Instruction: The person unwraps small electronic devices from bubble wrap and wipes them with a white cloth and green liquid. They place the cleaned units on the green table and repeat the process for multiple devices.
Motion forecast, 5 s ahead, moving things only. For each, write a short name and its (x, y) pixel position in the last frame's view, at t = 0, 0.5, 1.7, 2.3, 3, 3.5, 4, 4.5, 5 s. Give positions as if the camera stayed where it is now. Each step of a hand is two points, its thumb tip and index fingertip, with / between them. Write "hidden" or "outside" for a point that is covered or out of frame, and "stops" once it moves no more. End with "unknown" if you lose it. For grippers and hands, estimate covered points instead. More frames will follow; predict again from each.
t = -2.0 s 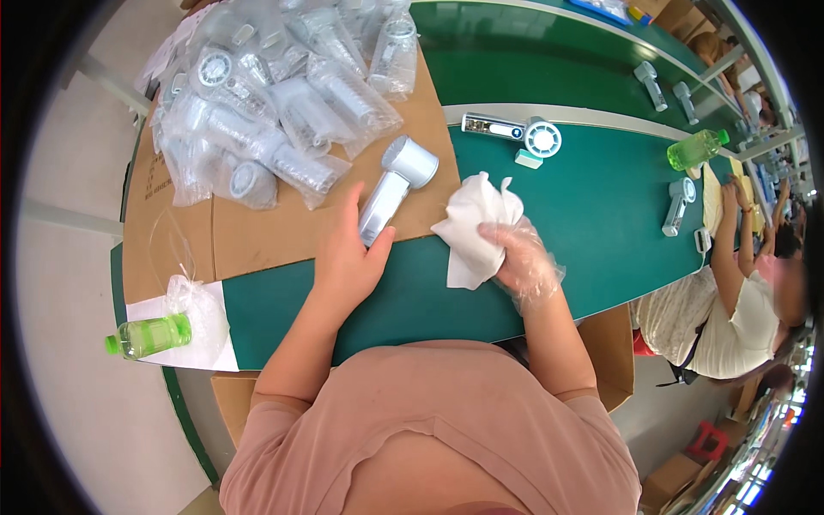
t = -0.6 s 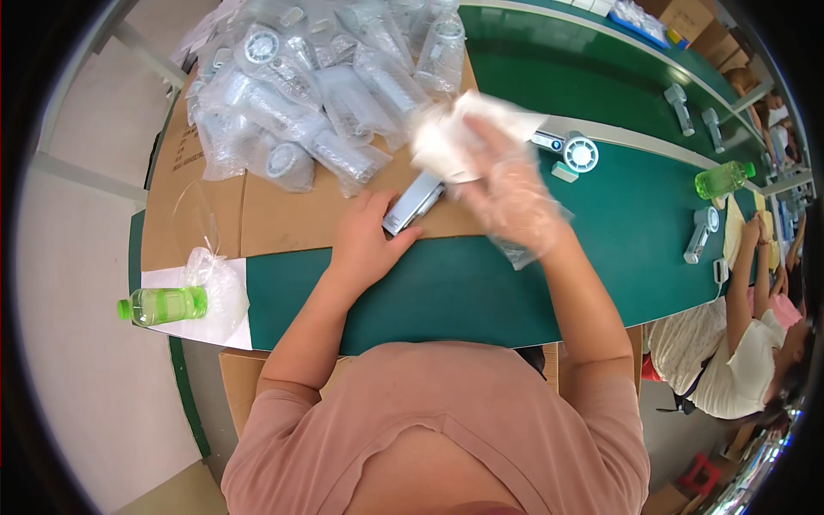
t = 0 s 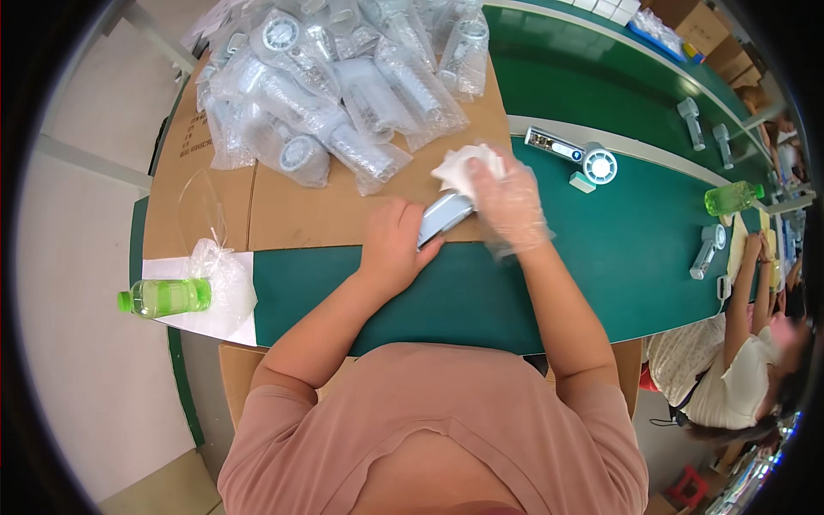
light blue handheld fan: (451, 209) (494, 195) (519, 179) (521, 174) (514, 172) (502, 173) (528, 174) (566, 161) (518, 245)
white cloth: (466, 170) (515, 186) (519, 195) (513, 189) (507, 192) (498, 195) (516, 201) (542, 188) (522, 280)
bubble wrap bag: (223, 283) (223, 283) (223, 283) (229, 266) (121, 127) (194, 176) (290, 136) (411, 156) (452, 157)
thin clear plastic band: (202, 210) (202, 210) (202, 210) (191, 225) (170, 163) stops
left hand: (435, 239)/(425, 211) (489, 255)/(487, 248) (274, 263)/(249, 247) (219, 258)/(218, 237) (108, 139)/(113, 126) (168, 180)/(149, 168) (262, 152)/(251, 122) (446, 223)/(440, 209) (482, 198)/(479, 201)
right hand: (468, 165)/(483, 149) (530, 174)/(507, 157) (521, 199)/(498, 194) (517, 195)/(499, 188) (513, 196)/(495, 186) (495, 200)/(483, 188) (499, 207)/(499, 193) (543, 196)/(544, 172) (531, 275)/(523, 247)

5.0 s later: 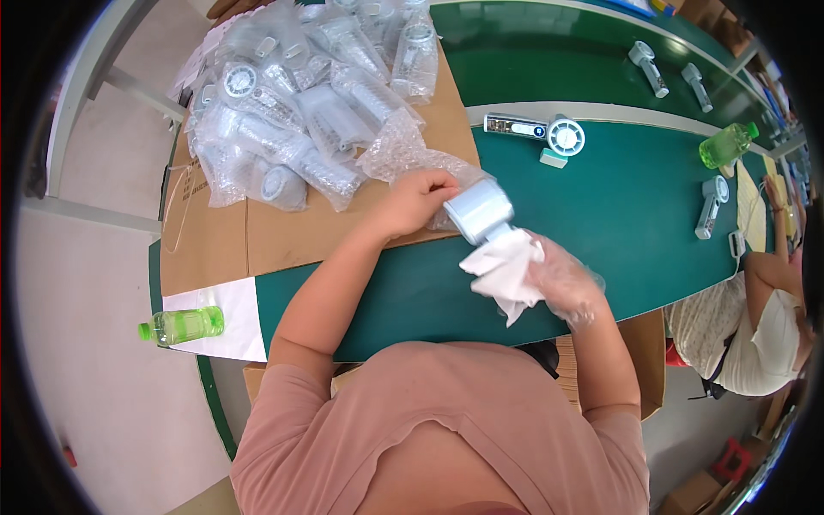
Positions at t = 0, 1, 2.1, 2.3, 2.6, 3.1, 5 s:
light blue handheld fan: (496, 236) (468, 218) (468, 212) (476, 211) (471, 215) (430, 213) (327, 94)
white cloth: (505, 270) (480, 253) (475, 250) (472, 247) (487, 271) (470, 237) (533, 207)
bubble wrap bag: (415, 161) (452, 112) (465, 135) (468, 137) (443, 157) (450, 194) (330, 97)
left hand: (455, 195)/(453, 198) (451, 194)/(462, 182) (455, 216)/(448, 205) (451, 217)/(450, 208) (436, 206)/(436, 216) (405, 188)/(404, 207) (496, 241)/(468, 166)
right hand: (510, 264)/(504, 237) (501, 240)/(461, 226) (471, 238)/(466, 229) (475, 238)/(466, 229) (496, 289)/(468, 256) (480, 257)/(479, 241) (584, 181)/(523, 149)

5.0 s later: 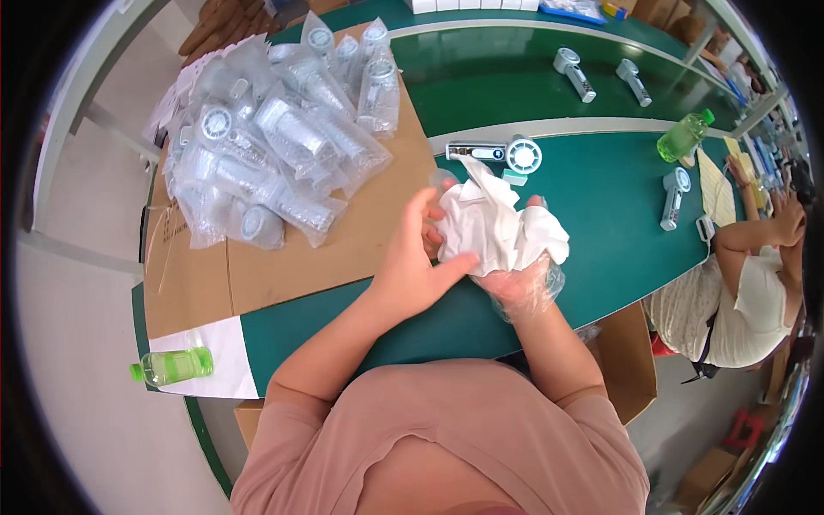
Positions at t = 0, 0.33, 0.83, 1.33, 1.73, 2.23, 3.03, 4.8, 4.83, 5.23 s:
white cloth: (494, 224) (493, 224) (459, 216) (362, 165) (433, 233) (475, 232) (575, 156) (579, 159) stops
green plastic bottle: (174, 366) (174, 366) (174, 366) (174, 366) (174, 366) (175, 375) (558, 234) (559, 219) stops
left hand: (464, 260)/(431, 194) (488, 280)/(478, 239) (420, 198)/(415, 185) (363, 140)/(357, 132) (407, 308)/(413, 291) (169, 361)/(167, 372) (574, 218)/(567, 207) (553, 186)/(570, 215) stops
right hand: (540, 193)/(481, 172) (532, 204)/(477, 186) (491, 223)/(443, 228) (483, 228)/(434, 237) (477, 205)/(440, 196) (511, 209)/(479, 201) (590, 146)/(577, 141) (589, 156)/(577, 153) stops

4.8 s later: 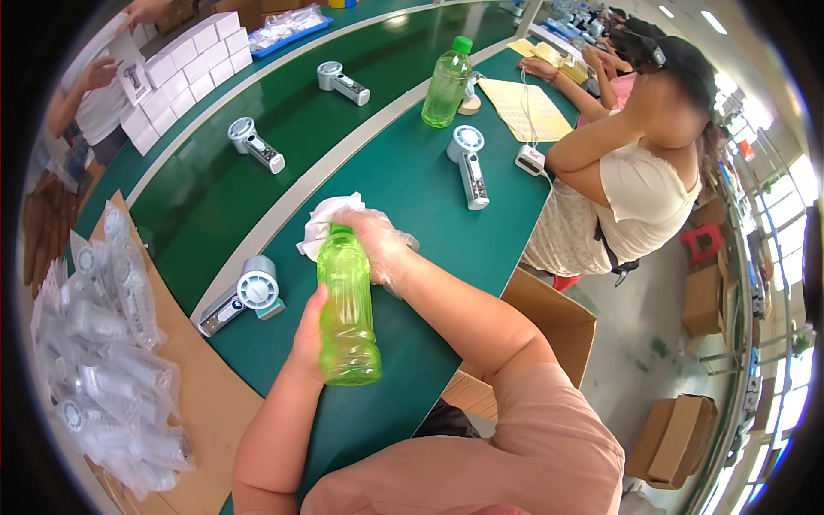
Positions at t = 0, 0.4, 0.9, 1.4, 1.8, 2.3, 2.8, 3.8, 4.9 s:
white cloth: (330, 221) (329, 219) (331, 216) (331, 214) (336, 214) (337, 205) (352, 191) (361, 218) (239, 187)
green plastic bottle: (346, 306) (346, 305) (349, 304) (351, 302) (353, 304) (355, 301) (362, 300) hidden hidden
light blue handheld fan: (255, 144) (255, 144) (255, 144) (255, 144) (255, 144) (255, 144) (255, 144) (255, 144) (208, 156)
right hand: (337, 211)/(325, 215) (339, 208)/(326, 213) (338, 207)/(327, 212) (339, 205)/(325, 208) (342, 199)/(327, 202) (345, 196)/(332, 196) (354, 186)/(342, 192) (353, 184)/(356, 186) (229, 171)/(233, 170)

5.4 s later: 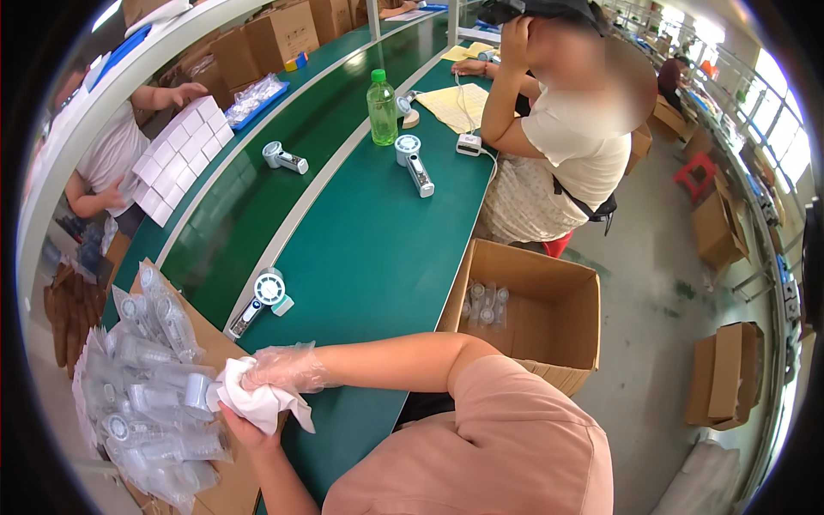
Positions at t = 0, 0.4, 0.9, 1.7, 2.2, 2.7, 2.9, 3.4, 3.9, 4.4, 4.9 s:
white cloth: (263, 397) (278, 378) (254, 355) (264, 393) (268, 396) (246, 365) (256, 343) (275, 336) (275, 345) (279, 356) (277, 360)
light blue handheld fan: (216, 393) (198, 419) (229, 418) (265, 423) (290, 426) (271, 398) (254, 378) (274, 355) (276, 304) (275, 310) (262, 332)
left hand: (226, 398)/(232, 367) (195, 424)/(216, 414) (250, 435)/(235, 420) (292, 441)/(272, 413) (309, 438)/(283, 408) (288, 430)/(264, 411) (278, 405)/(263, 397) (295, 384)/(272, 373) (308, 388)/(299, 376) (242, 456)/(239, 454) (266, 450)/(262, 447)
right hand: (243, 389)/(242, 391) (252, 358)/(256, 367) (253, 346)/(249, 348) (273, 411)/(247, 391) (272, 399)/(260, 387) (250, 348)/(240, 361) (259, 330)/(245, 334) (261, 367)/(261, 369) (270, 364)/(275, 362) (278, 324)/(261, 344) (258, 372)/(252, 345)

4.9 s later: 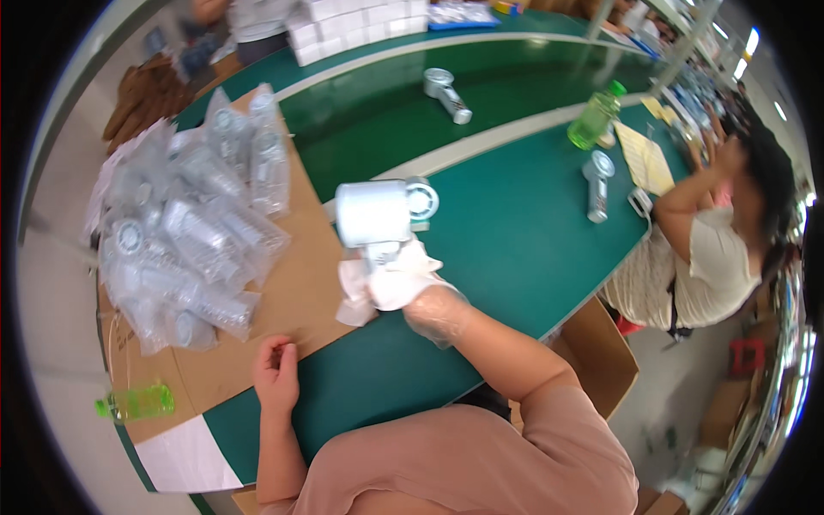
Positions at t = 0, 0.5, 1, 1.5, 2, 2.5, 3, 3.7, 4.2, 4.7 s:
white cloth: (391, 279) (481, 145) (419, 116) (543, 188) (579, 220) (429, 271) (379, 312) (351, 343) (328, 352) (313, 370)
light blue handheld fan: (379, 234) (474, 113) (406, 108) (536, 163) (592, 183) (416, 246) (347, 288) (316, 324) (293, 336) (275, 353)
light blue handheld fan: (447, 95) (447, 95) (437, 92) (563, 151) hidden hidden hidden hidden hidden hidden
open cardboard box of bubble bags: (245, 502) (245, 502) (245, 502) (245, 502) (245, 502) (245, 502) outside (360, 506) stops
left hand: (291, 347)/(289, 341) (294, 346)/(292, 342) (288, 349)/(286, 343) (288, 340)/(287, 333) (309, 331)/(308, 325) outside (359, 478)/(350, 467) (395, 506)/(379, 504) (352, 493)/(347, 494) (372, 507)/(375, 510)
right hand: (365, 281)/(368, 245) (462, 150)/(468, 134) (432, 125)/(433, 123) (545, 192)/(547, 188) (539, 221)/(533, 209) (420, 297)/(413, 284) (374, 322)/(371, 305) (334, 348)/(338, 323) (307, 360)/(314, 331) (289, 376)/(297, 347)

